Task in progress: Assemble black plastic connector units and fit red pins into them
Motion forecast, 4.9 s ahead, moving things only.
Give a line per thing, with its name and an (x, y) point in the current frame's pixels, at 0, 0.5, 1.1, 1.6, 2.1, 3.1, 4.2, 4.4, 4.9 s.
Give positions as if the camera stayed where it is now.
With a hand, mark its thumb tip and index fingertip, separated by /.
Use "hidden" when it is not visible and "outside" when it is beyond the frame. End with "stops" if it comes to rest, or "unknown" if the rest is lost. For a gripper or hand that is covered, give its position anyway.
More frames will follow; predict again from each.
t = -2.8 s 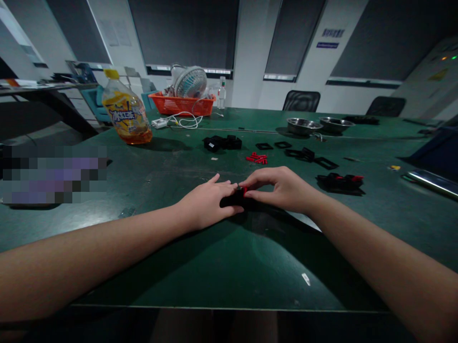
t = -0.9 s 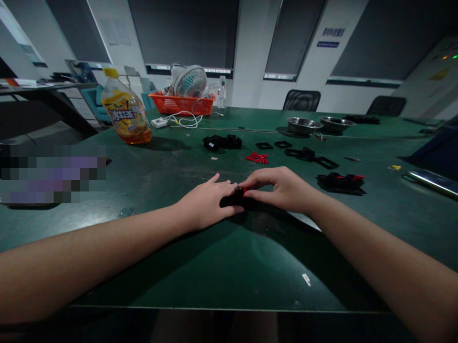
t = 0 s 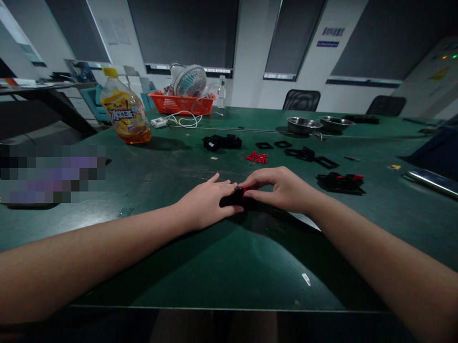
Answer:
black connector unit with red pin: (239, 198) (238, 198) (239, 198) (239, 198) (239, 198) (240, 197) (311, 180) (316, 180) (326, 185)
right hand: (246, 195)/(239, 193) (247, 195)/(238, 193) (246, 195)/(238, 193) (247, 195)/(239, 193) (247, 195)/(238, 193) (248, 200)/(235, 189) (301, 174)/(308, 176) (308, 176)/(314, 177) (320, 178)/(327, 180)

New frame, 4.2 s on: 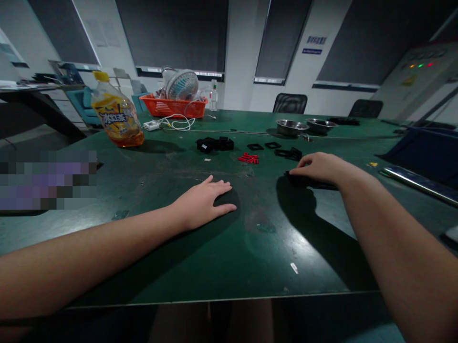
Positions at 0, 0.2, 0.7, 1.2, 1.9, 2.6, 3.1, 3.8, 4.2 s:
black connector unit with red pin: (299, 178) (303, 178) (312, 182) (317, 183) (320, 178) stops
right hand: (290, 173)/(296, 174) (296, 174)/(301, 175) (307, 176)/(313, 178) (310, 177)/(315, 178) (309, 172)/(320, 174) (267, 159)/(275, 173) (272, 172)/(267, 167) (270, 173)/(270, 162) (265, 170)/(262, 156)

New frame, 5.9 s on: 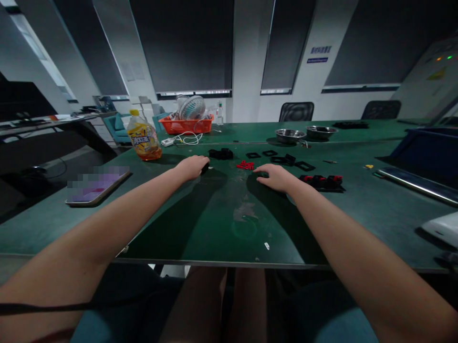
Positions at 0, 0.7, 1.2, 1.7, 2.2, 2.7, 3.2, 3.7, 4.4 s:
black connector housing: (205, 168) (212, 187) (217, 195) stops
black rectangular plastic frame: hidden hidden hidden hidden hidden (273, 162) (264, 168) (265, 170) (265, 172)
left hand: (201, 169)/(207, 166) (222, 195)/(213, 186) (222, 205)/(222, 192) (222, 202)/(220, 196) stops
right hand: (258, 178)/(253, 172) (259, 179)/(253, 175) (259, 178)/(256, 173) (263, 173)/(264, 167) (286, 169)/(287, 167) (277, 167)/(274, 166) (266, 172)/(262, 169) (269, 167)/(263, 166) (259, 174)/(264, 172)

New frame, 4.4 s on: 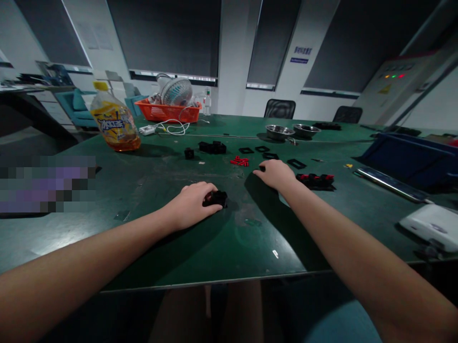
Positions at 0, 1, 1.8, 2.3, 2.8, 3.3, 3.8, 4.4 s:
black rectangular plastic frame: (262, 170) (253, 179) (223, 185) (219, 189) stops
left hand: (221, 206)/(217, 199) (222, 207)/(219, 198) (223, 200)/(220, 177) (219, 198)/(220, 185) (222, 200)/(221, 187) stops
right hand: (256, 171)/(260, 169) (257, 184)/(253, 176) (230, 197)/(225, 185) (228, 201)/(223, 186) (231, 203)/(228, 191) stops

